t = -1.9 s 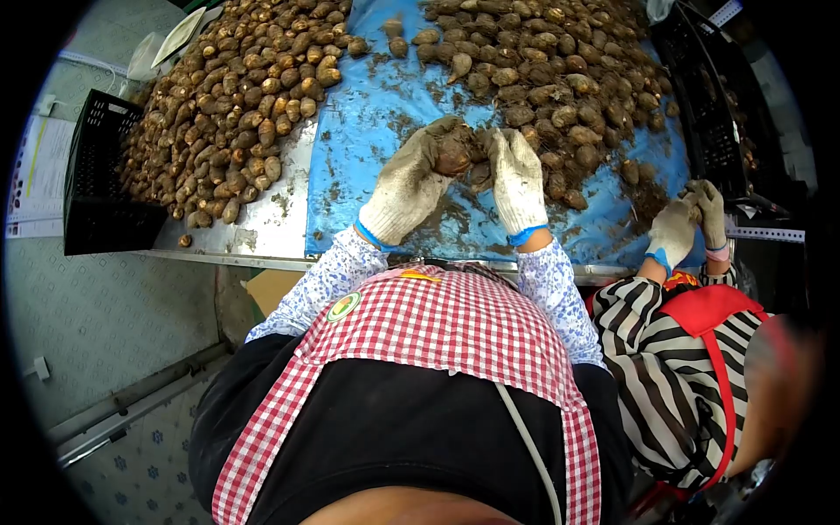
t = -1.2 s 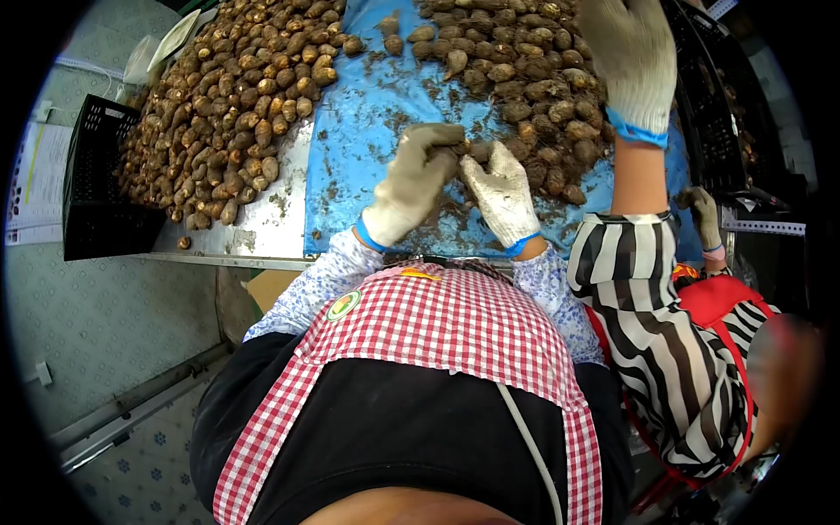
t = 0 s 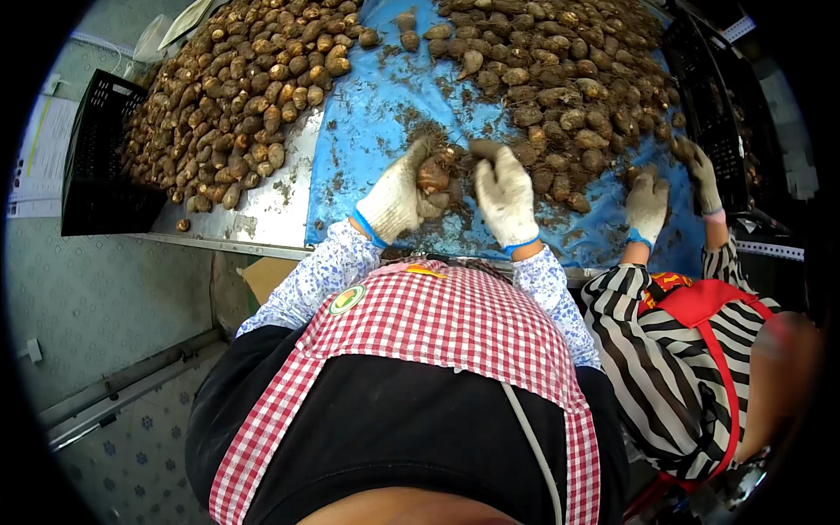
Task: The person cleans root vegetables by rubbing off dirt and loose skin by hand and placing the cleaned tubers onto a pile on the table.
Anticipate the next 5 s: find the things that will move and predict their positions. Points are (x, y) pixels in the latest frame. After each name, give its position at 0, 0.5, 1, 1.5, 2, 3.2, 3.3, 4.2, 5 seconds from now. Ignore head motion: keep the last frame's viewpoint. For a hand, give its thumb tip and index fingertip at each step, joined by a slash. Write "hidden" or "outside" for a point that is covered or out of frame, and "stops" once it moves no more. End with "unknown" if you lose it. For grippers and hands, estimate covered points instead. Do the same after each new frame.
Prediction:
round brown taro: (432, 177) (439, 175) (447, 173) (429, 163) (435, 173) (444, 184) (442, 164) (428, 153) (420, 171)
small brown taro: hidden (462, 153) (465, 154) (441, 142) (448, 151) (454, 155) (451, 135) hidden hidden
left hand: (420, 141)/(450, 153) (435, 142)/(445, 125) (435, 134)/(462, 143) (424, 129)/(461, 145) (422, 129)/(454, 147) (429, 144)/(460, 144) (422, 139)/(453, 141) (411, 132)/(441, 134) (435, 193)/(422, 154)
right hand: (481, 161)/(474, 148) (455, 162)/(460, 161) (463, 166)/(473, 171) (481, 158)/(489, 161) (457, 165)/(459, 156) (465, 166)/(481, 166) (466, 167)/(486, 178) (489, 155)/(503, 169) (526, 127)/(535, 121)

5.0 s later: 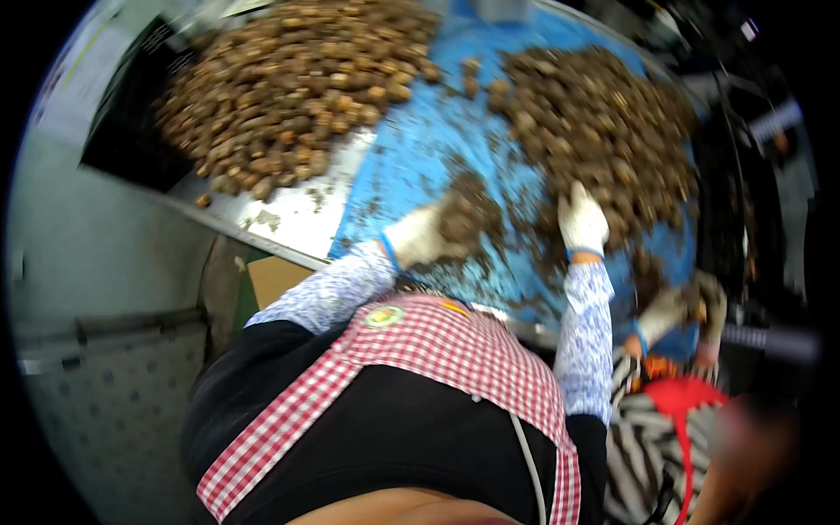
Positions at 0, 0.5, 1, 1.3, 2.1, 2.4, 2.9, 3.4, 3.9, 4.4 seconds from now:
round brown taro: (458, 223) (222, 44) hidden hidden hidden hidden hidden hidden hidden hidden
tapered brown taro: hidden hidden (532, 198) (528, 222) (511, 211) (493, 207) (521, 221) (511, 213) (528, 217) (534, 221)
left hand: (467, 247)/(463, 207) (222, 53)/(236, 48) (518, 178)/(524, 170) (537, 198)/(536, 197) (505, 177)/(522, 203) (499, 183)/(514, 200) (510, 206)/(524, 200) (502, 199)/(513, 200) (516, 225)/(530, 204) (505, 199)/(509, 190)
right hand: (562, 202)/(571, 198) (552, 228)/(562, 216) (537, 206)/(542, 188) (536, 216)/(538, 223) (507, 230)/(510, 230) (524, 232)/(533, 213) (522, 229)/(530, 210) (557, 213)/(542, 215) (523, 232)/(543, 209) (542, 234)/(550, 214)

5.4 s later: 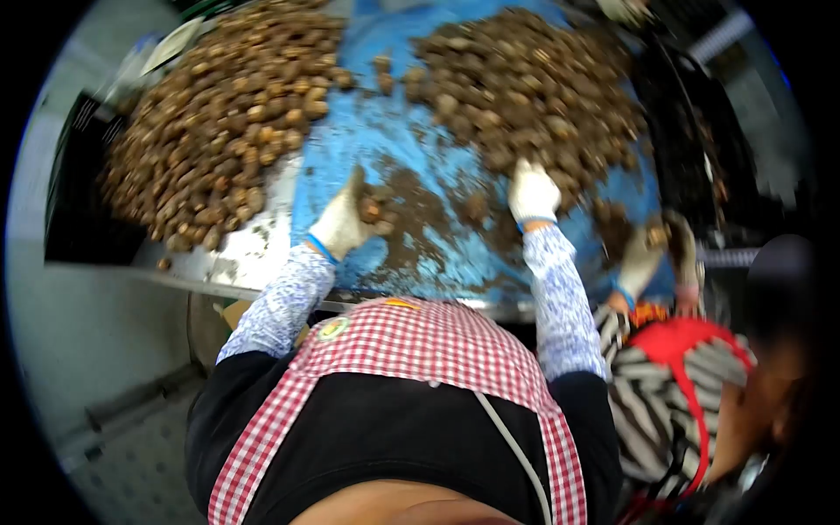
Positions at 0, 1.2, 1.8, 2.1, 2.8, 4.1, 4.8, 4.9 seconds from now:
left hand: (361, 169)/(390, 189) (465, 176)/(491, 196) (449, 177)/(453, 169) (457, 194)/(456, 175) (460, 192)/(455, 181) (461, 189)/(465, 170) (476, 205)/(482, 184) (462, 186)/(467, 176)
right hand: (522, 174)/(521, 173) (469, 201)/(479, 182) (490, 191)/(477, 185) (472, 187)/(464, 185) (478, 182)/(457, 190) (506, 181)/(474, 186) (491, 190)/(467, 191) (484, 189)/(477, 182)

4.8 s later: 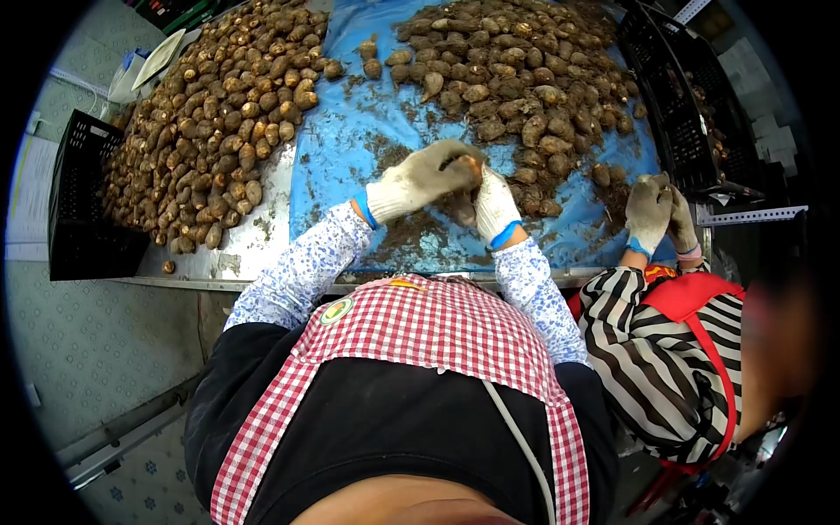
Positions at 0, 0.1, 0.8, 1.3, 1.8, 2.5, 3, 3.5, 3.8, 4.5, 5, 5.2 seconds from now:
oval brown taro: (467, 168) (455, 162) (426, 147) (431, 154) (424, 150) (434, 152) (435, 153) (437, 159) (425, 161) (414, 168) (419, 176) (404, 172)
left hand: (468, 171)/(472, 151) (452, 154)/(457, 146) (408, 135)/(425, 130) (408, 141)/(430, 136) (410, 134)/(417, 127) (418, 143)/(431, 131) (413, 143)/(428, 133) (416, 145)/(442, 148) (411, 139)/(432, 155) (397, 148)/(421, 154) (405, 148)/(432, 161) (387, 147)/(423, 158)
right hand: (483, 157)/(459, 162) (475, 156)/(468, 151) (457, 189)/(457, 189) (459, 176)/(471, 175) (455, 186)/(467, 191) (451, 181)/(457, 179) (443, 171)/(452, 171) (443, 175)/(459, 172) (444, 176)/(453, 181) (448, 174)/(459, 177) (430, 182)/(432, 179) (465, 171)/(474, 173)

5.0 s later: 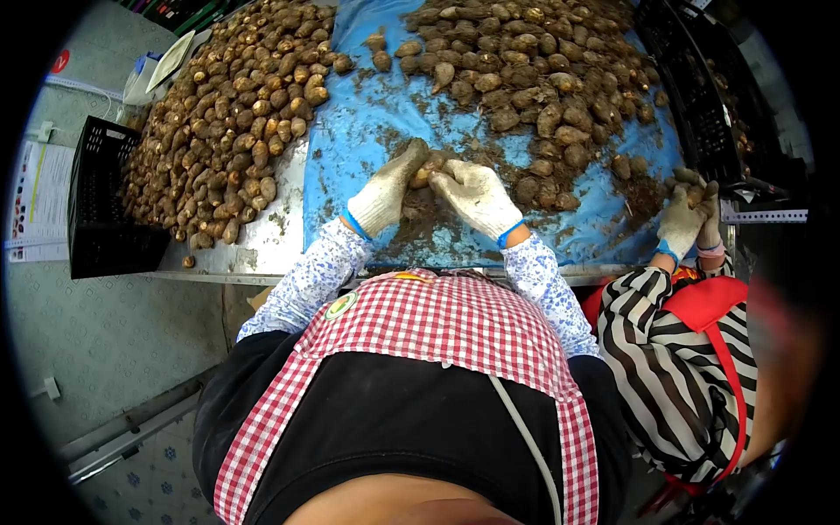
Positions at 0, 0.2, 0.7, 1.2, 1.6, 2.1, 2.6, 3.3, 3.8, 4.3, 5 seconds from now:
oval brown taro: (425, 171) (410, 166) (425, 175) (422, 159) (212, 141) hidden hidden hidden hidden hidden hidden
long taro with a white tip: hidden hidden hidden hidden hidden hidden hidden (448, 182) (456, 179) (457, 161) (428, 154)
left hand: (409, 142)/(439, 155) (392, 141)/(429, 151) (421, 152)/(425, 145) (395, 144)/(423, 145) (199, 138)/(213, 137) (302, 104)/(321, 104) (454, 185)/(464, 176) (446, 145)/(460, 167) (452, 159)/(453, 137) (438, 125)/(449, 115) (412, 116)/(451, 133)
right hand: (435, 177)/(438, 173) (475, 164)/(485, 165) (432, 190)/(449, 185) (435, 182)/(447, 179) (465, 202)/(469, 198) (507, 195)/(516, 192) (553, 118)/(552, 107) (453, 190)/(453, 160) (460, 156)/(453, 158) (478, 147)/(457, 154) (462, 169)/(471, 170)

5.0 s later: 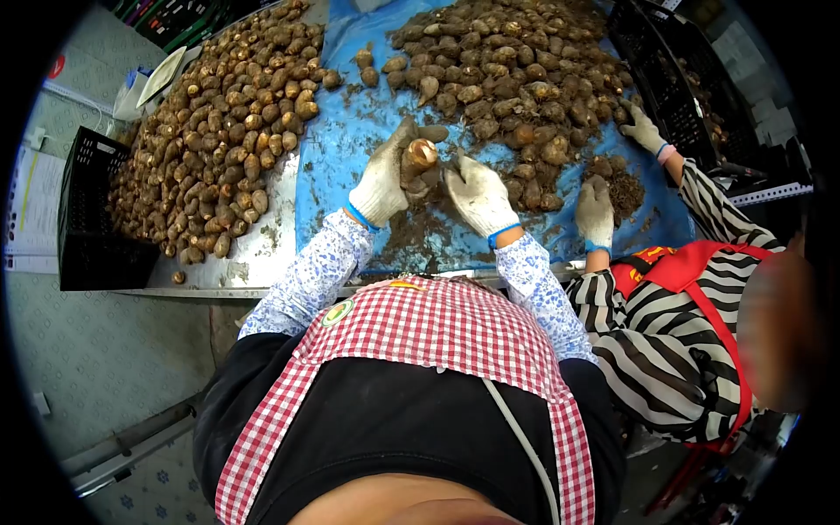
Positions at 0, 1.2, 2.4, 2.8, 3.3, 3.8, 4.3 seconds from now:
long taro with a white tip: (419, 157) (451, 173) (447, 169) (437, 173) (444, 179) (434, 185) (192, 132)
left hand: (403, 122)/(439, 137) (440, 154)/(442, 149) (446, 163)/(439, 140) (411, 126)/(420, 129) (428, 159)/(426, 152) (427, 170)/(436, 163) (181, 138)/(187, 122)
right hand: (449, 171)/(458, 172) (438, 184)/(453, 169) (445, 193)/(458, 153) (445, 192)/(450, 154) (434, 195)/(442, 172) (433, 195)/(448, 176) (487, 128)/(477, 117)

